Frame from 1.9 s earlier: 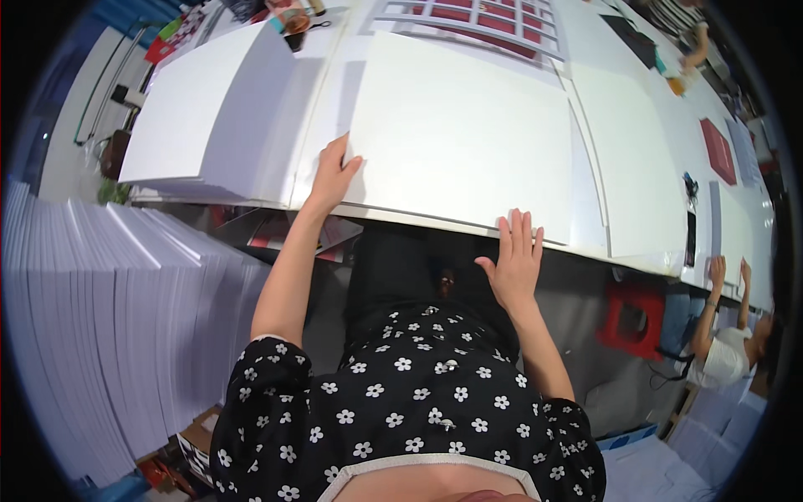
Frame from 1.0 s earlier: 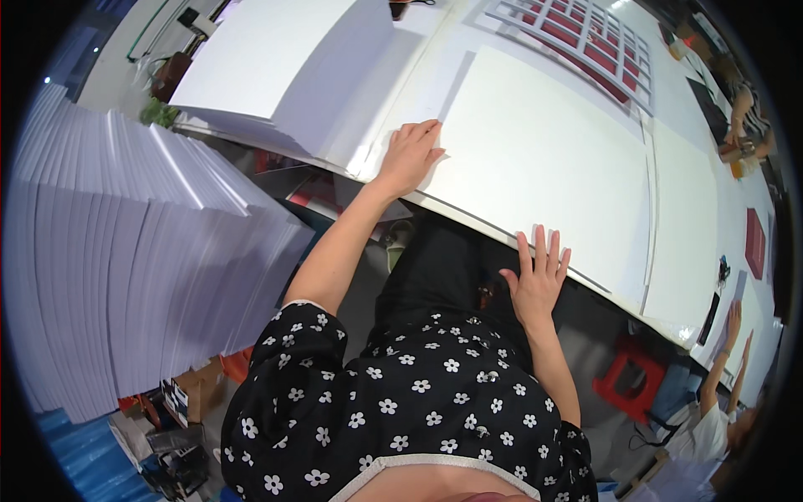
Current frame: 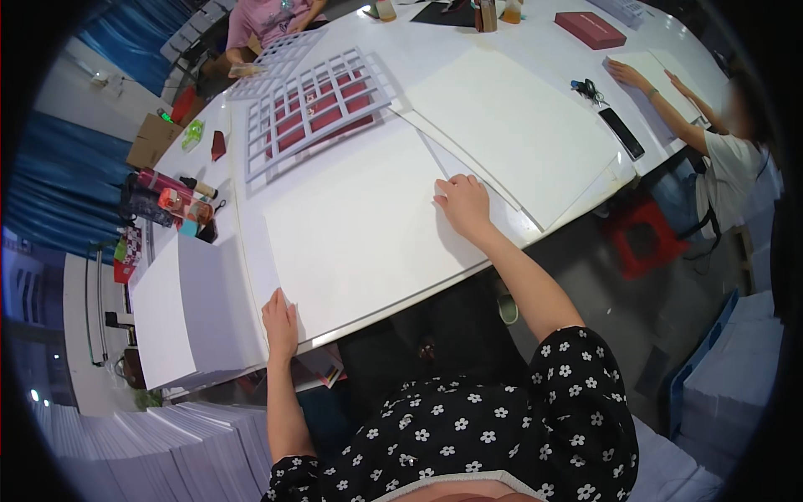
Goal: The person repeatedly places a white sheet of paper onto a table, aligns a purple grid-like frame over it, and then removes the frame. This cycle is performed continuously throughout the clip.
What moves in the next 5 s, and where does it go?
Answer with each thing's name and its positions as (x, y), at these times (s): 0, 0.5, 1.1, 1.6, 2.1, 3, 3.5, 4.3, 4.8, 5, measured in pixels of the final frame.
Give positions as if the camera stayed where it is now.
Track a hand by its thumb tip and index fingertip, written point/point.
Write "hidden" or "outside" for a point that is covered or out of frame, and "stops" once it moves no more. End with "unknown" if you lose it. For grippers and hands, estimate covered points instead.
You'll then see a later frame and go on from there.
purple grid frame: (316, 108) (316, 108) (316, 108) (316, 108) (316, 108) (316, 108) (316, 108) (316, 108) (308, 112) (299, 110)
right hand: (437, 199)/(441, 188) (420, 155)/(415, 141) (425, 145)/(415, 133) (323, 201)/(319, 185) (291, 239)/(282, 221) (427, 266)/(426, 232) (401, 322)/(393, 280) (327, 154)/(290, 124) (333, 149)/(292, 128) (327, 151)/(280, 130)

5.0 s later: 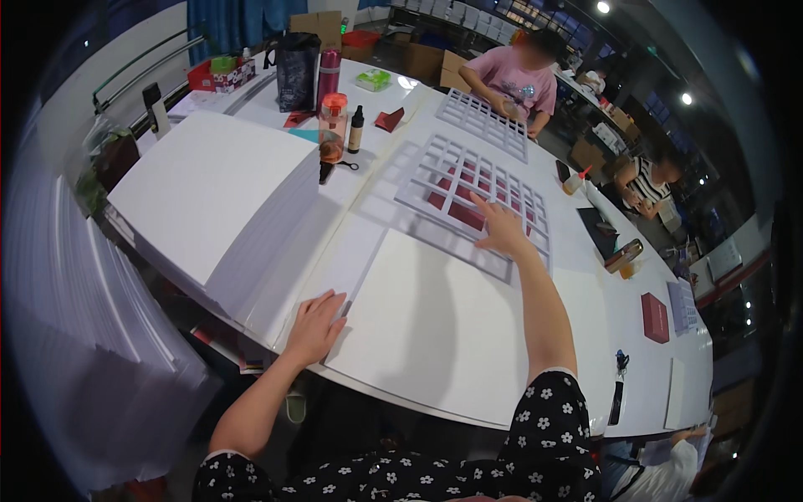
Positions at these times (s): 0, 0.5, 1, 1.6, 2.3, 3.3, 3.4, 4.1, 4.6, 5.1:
purple grid frame: (484, 191) (454, 317) (447, 324) (452, 326) (451, 326) stops
left hand: (343, 321)/(342, 296) (343, 317)/(343, 293) (336, 309)/(336, 292) (322, 348)/(313, 319) (321, 361)/(309, 342) (329, 365)/(313, 349) (330, 366)/(314, 349) (285, 315)/(271, 287) (279, 313)/(273, 295) (276, 313)/(274, 296)
right hand: (480, 249)/(474, 196) (467, 408)/(453, 360) (436, 401)/(429, 357) (493, 413)/(530, 400) (487, 421)/(505, 413) (497, 423)/(505, 422) (499, 423)/(506, 423) (502, 421)/(534, 395) (502, 427)/(518, 402) (501, 426)/(517, 401)

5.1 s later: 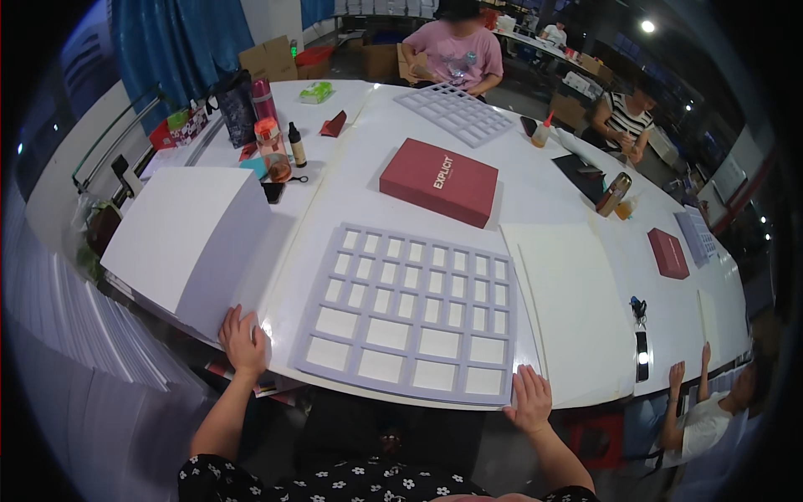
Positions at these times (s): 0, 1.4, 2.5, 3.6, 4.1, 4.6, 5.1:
left hand: (256, 330)/(251, 315) (264, 318)/(256, 307) (310, 354)/(300, 340) (306, 348)/(294, 332) stops
right hand: (502, 406)/(518, 376) (499, 400)/(520, 368) (503, 384)/(516, 374) (504, 389)/(519, 381) (548, 375)/(552, 374) (577, 399)/(577, 399) (572, 407)/(567, 403)

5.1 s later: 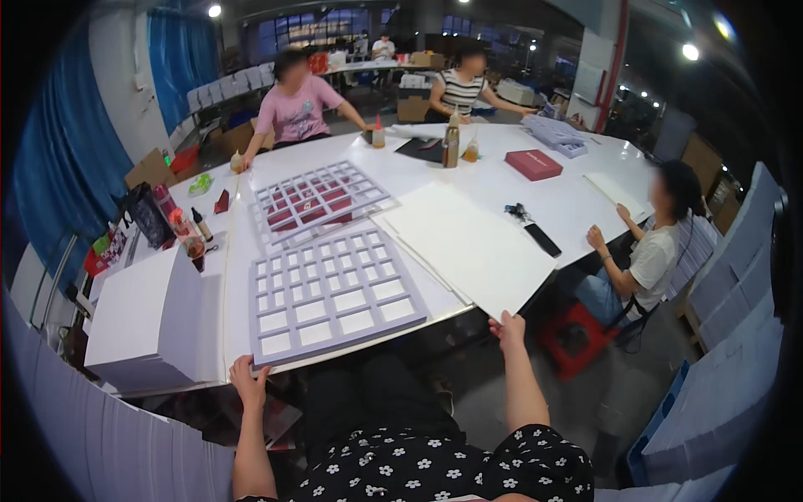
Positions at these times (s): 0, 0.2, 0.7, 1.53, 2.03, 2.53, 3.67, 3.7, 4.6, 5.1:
white paper sheet: (470, 242) (473, 245) (326, 291) (324, 288) (327, 286) (326, 294) (326, 298) (324, 299) (329, 300) (334, 299)
left hand: (266, 369)/(251, 357) (249, 366)/(242, 358) (228, 330)/(253, 327) (243, 337)/(235, 325) (246, 331)/(238, 319) (246, 334)/(237, 322) (261, 343)/(251, 323) (261, 344)/(251, 324) (260, 350)/(254, 334) (253, 350)/(250, 334)
right hand: (504, 310)/(500, 311) (522, 313)/(522, 309) (448, 319)/(442, 308) (421, 314)/(420, 294) (420, 317)/(418, 298) (424, 315)/(423, 297) (433, 314)/(429, 297) (433, 314)/(429, 297) (434, 314)/(432, 298) (425, 315)/(422, 297)

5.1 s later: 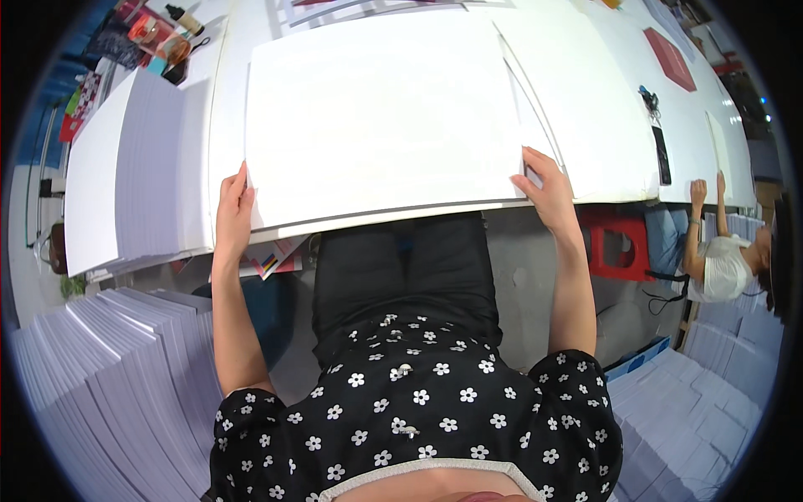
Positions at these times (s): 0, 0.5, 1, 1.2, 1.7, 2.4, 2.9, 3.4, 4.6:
white paper sheet: (383, 110) (386, 110) (390, 105) (396, 98) (410, 102) (373, 107) stops
left hand: (249, 189)/(245, 163) (426, 220)/(445, 180) (430, 225)/(448, 182) (425, 224)/(445, 183) (411, 224)/(433, 185) (430, 229)/(446, 185) (452, 234)/(458, 178) (439, 231)/(439, 202) (249, 213)/(248, 211)
right hand: (515, 177)/(519, 148) (512, 176)/(516, 146) (508, 180)/(514, 148) (503, 181)/(516, 149) (495, 173)/(514, 139) (449, 43)/(466, 35) (335, 72)/(351, 37) (268, 148)/(253, 109) (417, 233)/(405, 212)

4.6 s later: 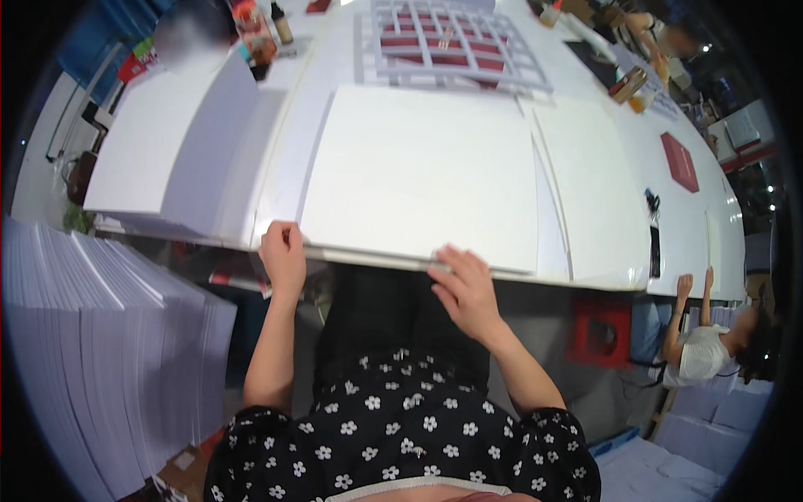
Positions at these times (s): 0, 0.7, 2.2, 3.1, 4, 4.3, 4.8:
purple grid frame: (454, 46) (452, 37) (430, 163) (436, 174) (432, 167) (432, 167) hidden
white paper sheet: (592, 188) (592, 188) (592, 188) (592, 188) (588, 197) (596, 180) (437, 140)
left hand: (292, 227)/(291, 225) (287, 207)/(285, 200) (282, 205)/(282, 195) (294, 247)/(284, 229) (258, 215)/(261, 198) (302, 207)/(313, 195) (229, 186)/(262, 170)
right hand: (441, 284)/(438, 264) (486, 99)/(465, 49) (445, 251)/(459, 194) (534, 273)/(552, 257) (587, 306)/(582, 305) (606, 278)/(605, 275) (557, 259)/(554, 241)

